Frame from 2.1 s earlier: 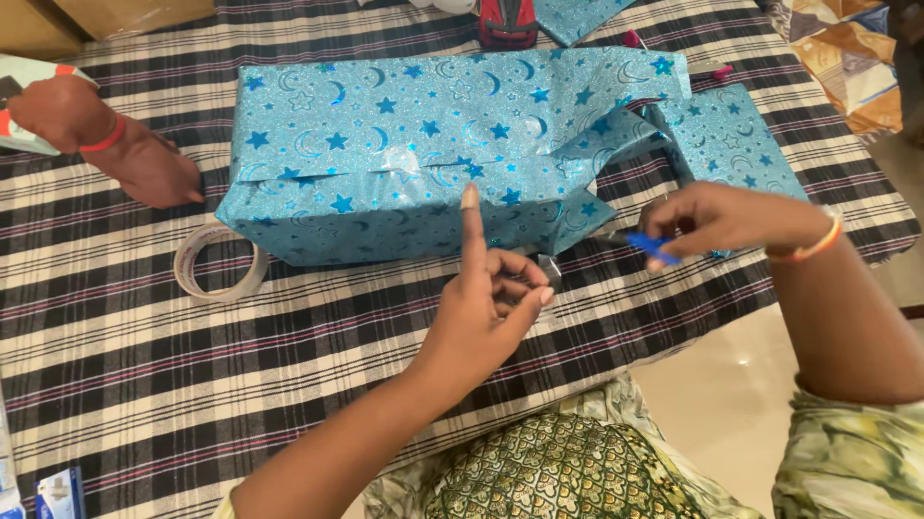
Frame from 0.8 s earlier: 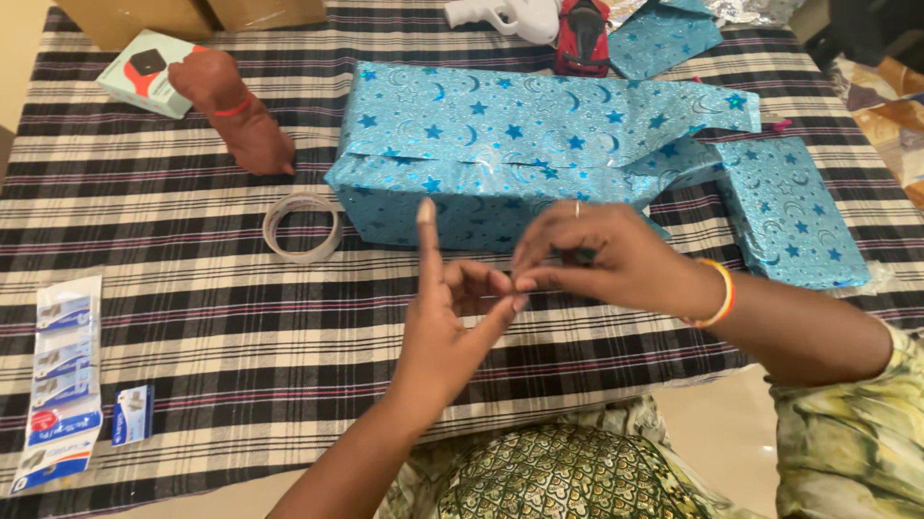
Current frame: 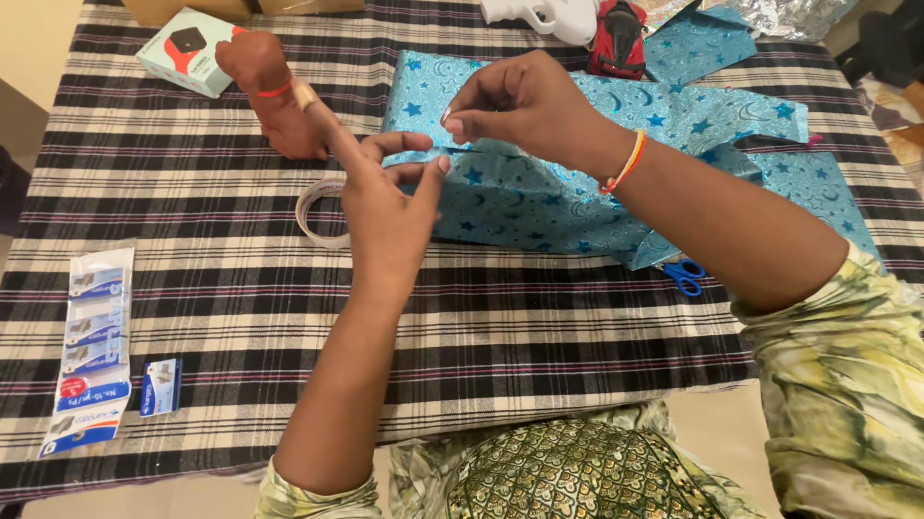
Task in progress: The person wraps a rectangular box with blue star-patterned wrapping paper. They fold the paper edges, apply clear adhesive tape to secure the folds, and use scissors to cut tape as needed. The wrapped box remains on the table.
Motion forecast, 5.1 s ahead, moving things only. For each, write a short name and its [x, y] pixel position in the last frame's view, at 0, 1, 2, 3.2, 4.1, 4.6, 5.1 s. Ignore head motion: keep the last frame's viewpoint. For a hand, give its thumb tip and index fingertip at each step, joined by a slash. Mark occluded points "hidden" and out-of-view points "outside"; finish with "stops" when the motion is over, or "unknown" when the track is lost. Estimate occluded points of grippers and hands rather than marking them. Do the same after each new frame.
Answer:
piece of clear tape: [442, 138] [424, 156] [413, 153] [430, 164] stops
left hand: [439, 160]/[309, 102] [427, 161]/[318, 45] [369, 177]/[250, 141] [412, 194]/[316, 139] [416, 196]/[307, 136] stops
right hand: [457, 131]/[454, 124] [439, 148]/[449, 134] [438, 145]/[446, 120] [461, 211]/[419, 185] [455, 216]/[433, 150] [453, 207]/[413, 177] [543, 266]/[516, 170]

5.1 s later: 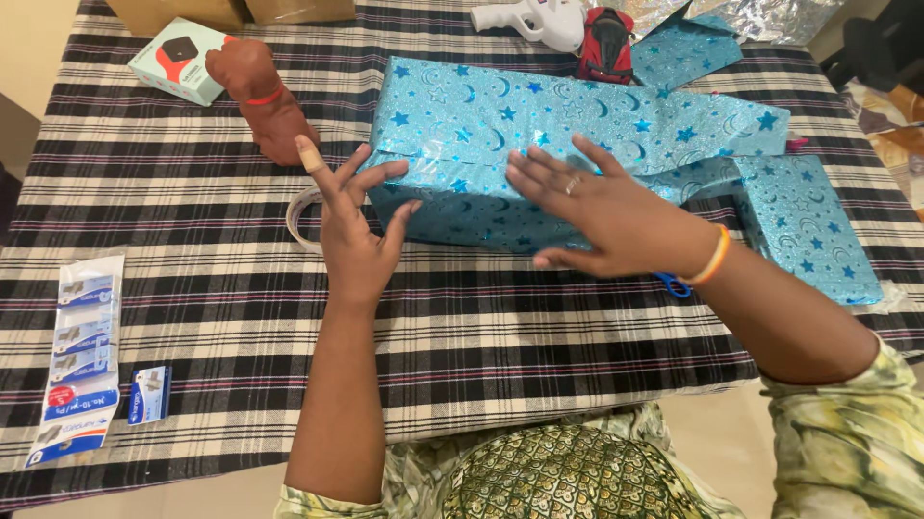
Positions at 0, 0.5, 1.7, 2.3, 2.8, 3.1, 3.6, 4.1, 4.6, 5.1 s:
large box in blue star wrapping paper: [537, 153] [537, 153] [529, 157] [504, 133] [533, 112] [552, 107] [541, 103] [555, 99] [572, 109] [572, 108]
left hand: [416, 200]/[305, 140] [419, 202]/[306, 140] [496, 234]/[378, 235] [454, 119]/[355, 128] [507, 214]/[368, 175] [566, 274]/[495, 253] [517, 290]/[429, 238] [601, 279]/[625, 276] [566, 269]/[584, 262] [579, 323]/[562, 278]
right hand: [538, 266]/[510, 171] [589, 244]/[606, 143] [672, 121]/[659, 97] [620, 219]/[596, 170] [574, 274]/[640, 152] [539, 280]/[641, 191] [561, 272]/[609, 212] [574, 269]/[583, 252] [667, 289]/[686, 238] [581, 280]/[565, 249]

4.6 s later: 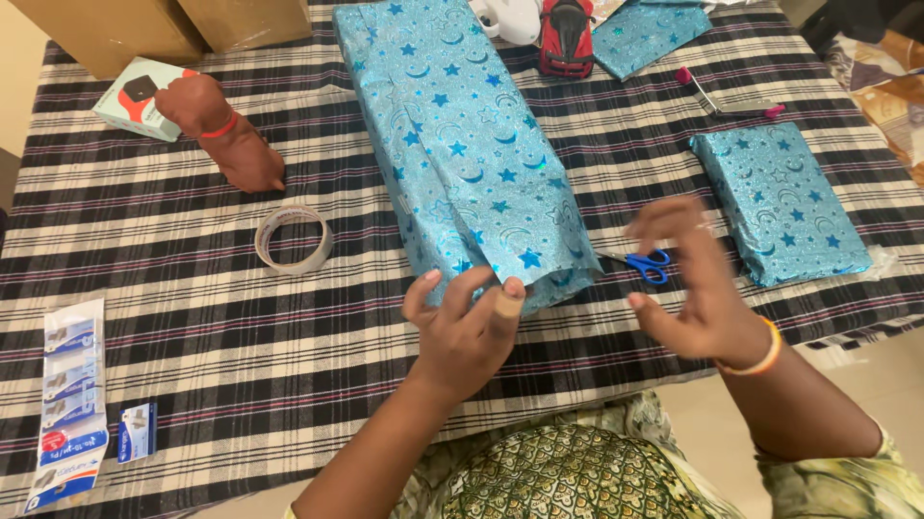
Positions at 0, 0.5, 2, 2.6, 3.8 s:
left hand: [509, 288]/[517, 284] [522, 345]/[490, 306] [519, 294]/[469, 238] [493, 269]/[486, 213] [490, 236]/[416, 238]
right hand: [610, 300]/[621, 248] [529, 296]/[506, 268] [550, 283]/[593, 191] [550, 263]/[530, 223] [537, 269]/[508, 222]

